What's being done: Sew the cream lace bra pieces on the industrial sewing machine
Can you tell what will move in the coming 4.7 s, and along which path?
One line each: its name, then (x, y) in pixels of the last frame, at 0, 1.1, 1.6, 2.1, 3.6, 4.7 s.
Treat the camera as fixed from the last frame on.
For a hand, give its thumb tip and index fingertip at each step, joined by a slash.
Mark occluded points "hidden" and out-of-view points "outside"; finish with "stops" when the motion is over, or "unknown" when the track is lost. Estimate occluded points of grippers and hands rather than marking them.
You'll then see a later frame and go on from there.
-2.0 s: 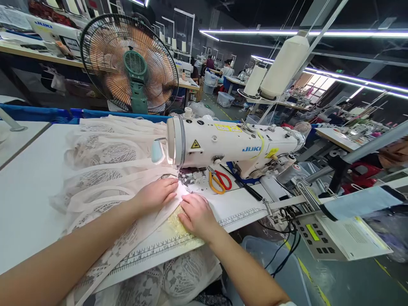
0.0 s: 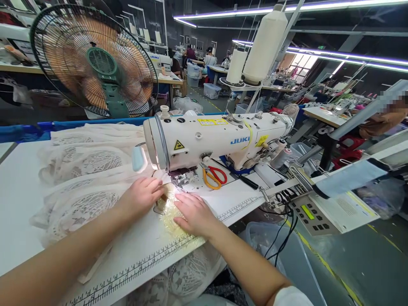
cream lace bra piece: (92, 200) (81, 197) stops
cream lace bra piece: hidden outside outside (120, 247) (99, 217) (102, 211)
left hand: (155, 193)/(159, 197) (117, 297)/(138, 263) outside unknown
right hand: (173, 219)/(172, 204) (206, 282)/(217, 290) (251, 284)/(245, 283) (186, 215)/(182, 213) (181, 218)/(177, 214) (178, 221)/(174, 215)

